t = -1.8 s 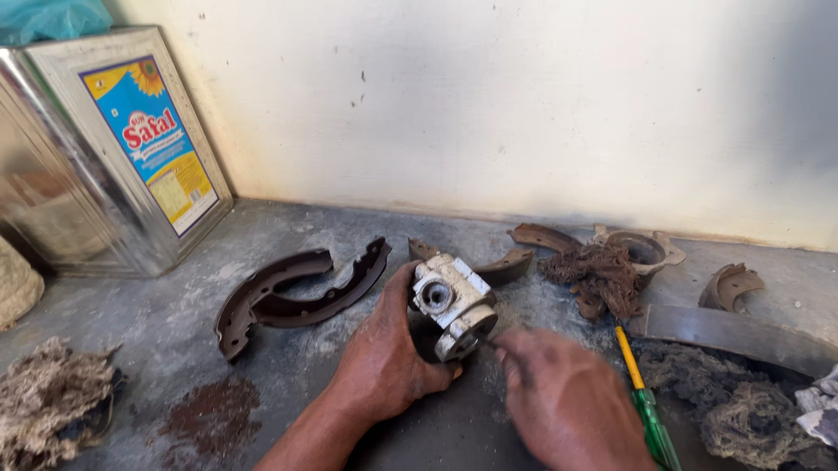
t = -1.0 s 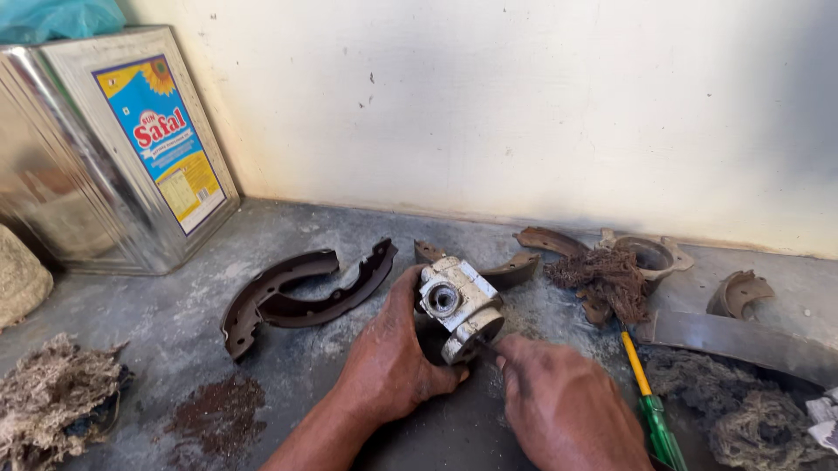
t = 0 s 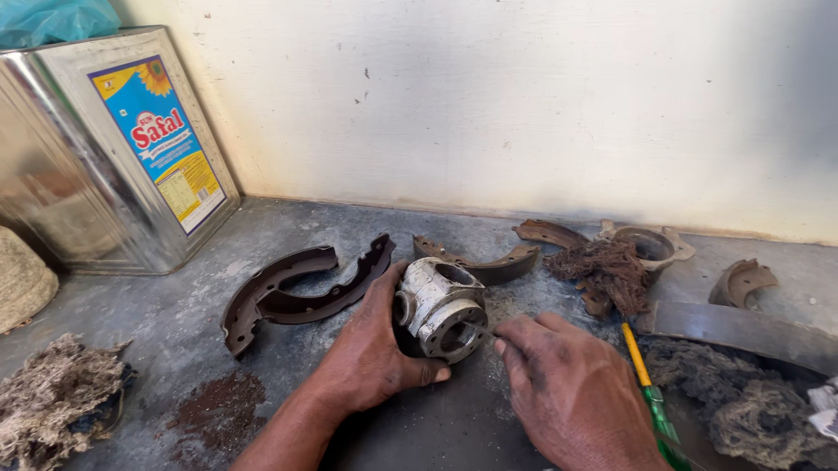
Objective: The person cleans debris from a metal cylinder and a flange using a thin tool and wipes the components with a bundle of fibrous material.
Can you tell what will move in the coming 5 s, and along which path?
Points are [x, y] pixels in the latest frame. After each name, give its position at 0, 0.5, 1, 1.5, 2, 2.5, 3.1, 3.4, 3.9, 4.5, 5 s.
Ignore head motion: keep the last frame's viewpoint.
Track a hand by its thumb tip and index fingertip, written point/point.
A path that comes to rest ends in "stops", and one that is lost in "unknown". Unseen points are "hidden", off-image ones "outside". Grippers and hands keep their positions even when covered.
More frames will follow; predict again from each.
silver metal cylinder housing: [443, 307] [438, 301] [434, 299] [428, 306] [430, 293] stops
thin flat metal blade: [495, 339] [497, 331] [482, 332] [472, 328] [471, 316] [475, 321] [463, 328] [475, 322] [455, 323] [463, 330] [461, 330]
left hand: [450, 381]/[395, 267] [443, 365]/[389, 255] [439, 363]/[383, 259] [435, 365]/[382, 269] [434, 354]/[387, 255] [430, 356]/[388, 250] [430, 359]/[390, 255] [434, 358]/[383, 255] [431, 355]/[387, 255] [430, 364]/[391, 259] [428, 367]/[392, 262]
right hand: [505, 352]/[506, 344] [517, 350]/[510, 335] [500, 347]/[490, 334] [491, 342]/[491, 325] [491, 334]/[493, 321] [486, 340]/[494, 332] [474, 348]/[487, 349] [478, 339]/[489, 308] [467, 345]/[468, 323] [472, 344]/[476, 326] [469, 345]/[475, 330]

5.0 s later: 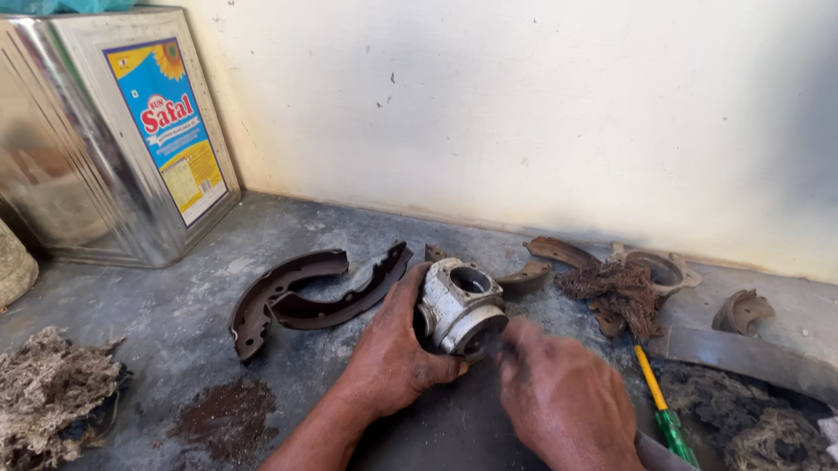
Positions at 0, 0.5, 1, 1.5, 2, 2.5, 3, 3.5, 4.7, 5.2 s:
silver metal cylinder housing: [462, 306] [460, 308] [463, 307] [463, 305] [462, 306] [462, 304] [462, 310] [449, 312] stops
thin flat metal blade: [494, 341] [480, 346] [500, 344] [494, 344] [493, 345] [494, 340] [561, 345] [570, 343] [454, 369] [452, 374]
left hand: [460, 378]/[419, 267] [462, 372]/[422, 262] [459, 370]/[421, 263] [462, 369]/[420, 263] [462, 374]/[418, 261] [462, 374]/[416, 264] [459, 370]/[420, 265] [451, 381]/[399, 276] [442, 389]/[412, 274] [441, 385]/[412, 269]
right hand: [503, 357]/[507, 342] [494, 375]/[492, 344] [510, 354]/[507, 334] [504, 352]/[506, 339] [506, 361]/[506, 342] [504, 359]/[509, 340] [560, 360]/[568, 347] [572, 373]/[574, 333] [477, 399]/[468, 375] [474, 395]/[468, 380]

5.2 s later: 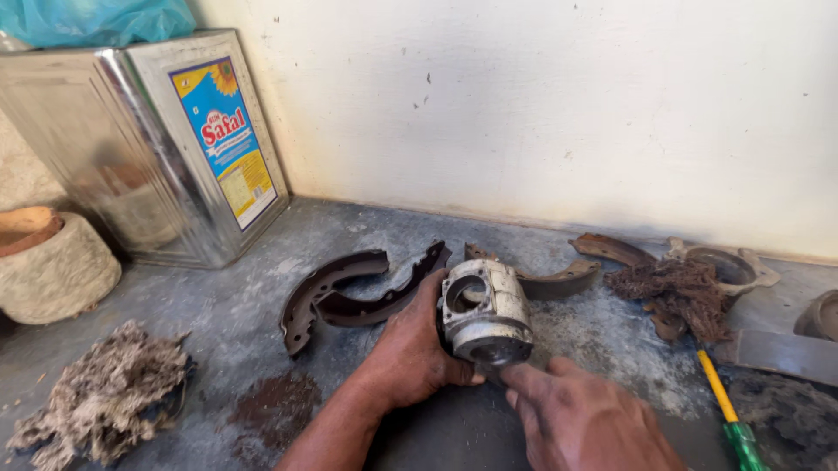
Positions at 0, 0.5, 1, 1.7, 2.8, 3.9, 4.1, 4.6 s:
thin flat metal blade: [494, 373] [492, 371] [492, 374] [498, 352] [533, 358] [522, 363] [533, 361] [525, 348]
right hand: [517, 395]/[510, 380] [515, 400]/[514, 384] [514, 404]/[514, 386] [519, 383]/[518, 368] [547, 391]/[541, 343] [534, 384]/[529, 351] [546, 391]/[542, 357] [543, 381]/[538, 343]

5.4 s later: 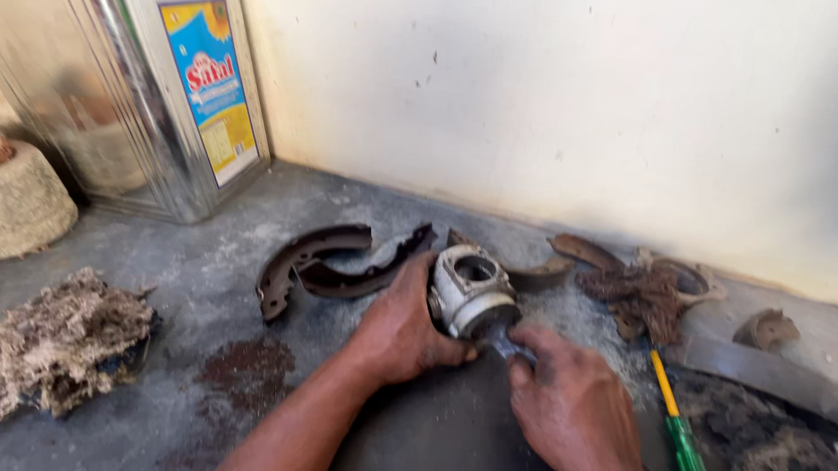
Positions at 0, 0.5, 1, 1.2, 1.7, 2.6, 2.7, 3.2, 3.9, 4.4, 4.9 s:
thin flat metal blade: [511, 348] [512, 345] [503, 353] [495, 353] [506, 348] [494, 341] [517, 340] [510, 329] [505, 321] [510, 330] [510, 339]
left hand: [471, 356]/[439, 256] [471, 355]/[436, 249] [467, 358]/[428, 256] [471, 357]/[430, 253] [470, 356]/[429, 250] [473, 353]/[432, 250] [474, 353]/[430, 252] [474, 336]/[429, 239] [472, 341]/[431, 243] stops
right hand: [508, 363]/[509, 347] [516, 366]/[515, 339] [507, 375]/[503, 348] [498, 368]/[498, 347] [509, 371]/[505, 353] [506, 360]/[500, 338] [521, 361]/[515, 342] [511, 353]/[507, 325] [507, 342]/[508, 313] [503, 344]/[507, 328] [508, 354]/[506, 333]

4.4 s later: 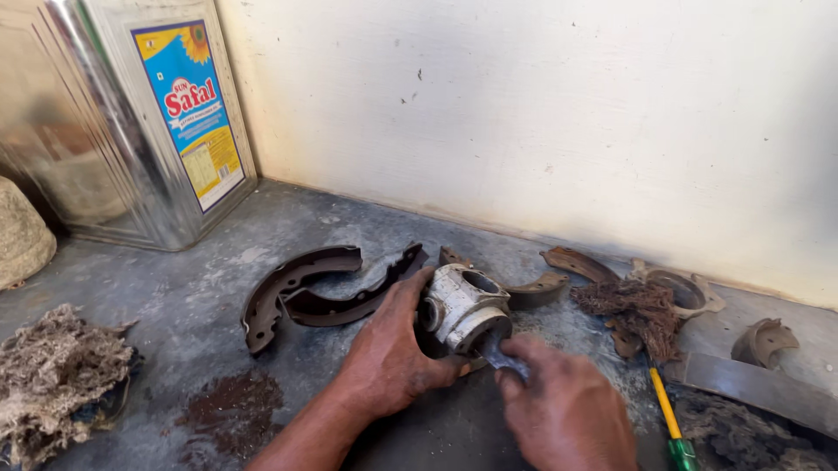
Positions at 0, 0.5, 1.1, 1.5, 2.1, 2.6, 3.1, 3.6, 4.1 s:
silver metal cylinder housing: [467, 310] [463, 314] [466, 310] [467, 307] [465, 312] [463, 319] [464, 324] [472, 330] [473, 323]
thin flat metal blade: [505, 360] [506, 369] [495, 360] [498, 358] [531, 391] [517, 406] [520, 402] [521, 382] [515, 370]
left hand: [465, 377]/[420, 266] [460, 377]/[419, 264] [461, 373]/[418, 262] [462, 373]/[419, 262] [459, 378]/[417, 265] [455, 301]/[404, 276] [504, 320]/[441, 284] [488, 342]/[440, 278] [486, 321]/[453, 269]
right hand: [499, 375]/[503, 357] [505, 385]/[502, 362] [500, 378]/[502, 350] [500, 377]/[503, 351] [532, 409]/[531, 383] [526, 428]/[524, 395] [525, 429]/[528, 398] [531, 407]/[538, 382] [524, 388]/[539, 401]

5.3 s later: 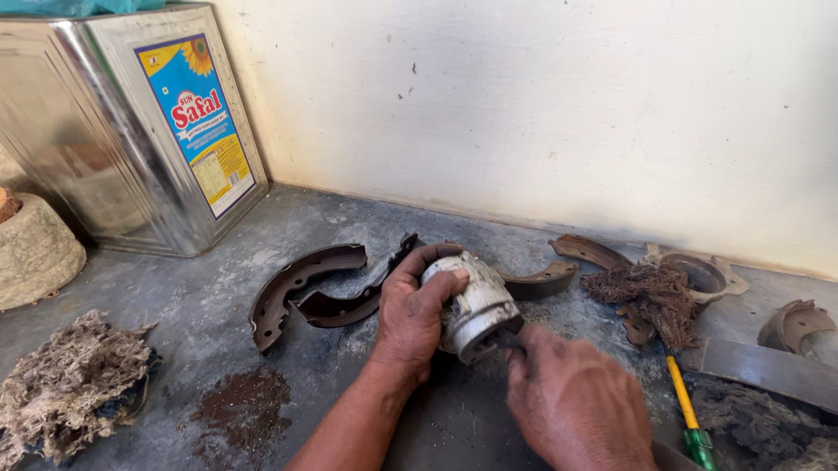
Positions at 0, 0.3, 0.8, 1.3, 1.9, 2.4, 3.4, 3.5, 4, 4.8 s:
silver metal cylinder housing: [473, 306] [474, 305] [474, 309] [472, 305] [474, 301] [473, 300] [474, 302] [471, 302] [470, 301] [446, 305]
thin flat metal blade: [511, 341] [510, 341] [506, 349] [506, 345] [506, 337] [508, 329] [506, 339] [508, 336] [492, 344] [538, 354]
left hand: [459, 275]/[461, 250] [454, 274]/[459, 251] [450, 276]/[456, 255] [450, 270]/[455, 250] [454, 263]/[456, 246] [447, 262]/[451, 245] [446, 264]/[449, 247] [442, 262]/[448, 247] [441, 260]/[447, 245] [427, 254]/[445, 246]
right hand: [516, 359]/[533, 361] [512, 361]/[526, 365] [511, 363]/[523, 354] [508, 365]/[520, 362] [510, 354]/[521, 346] [511, 350]/[523, 347] [503, 349]/[520, 352] [500, 345]/[518, 350] [493, 350]/[503, 350] [547, 374]/[542, 363]

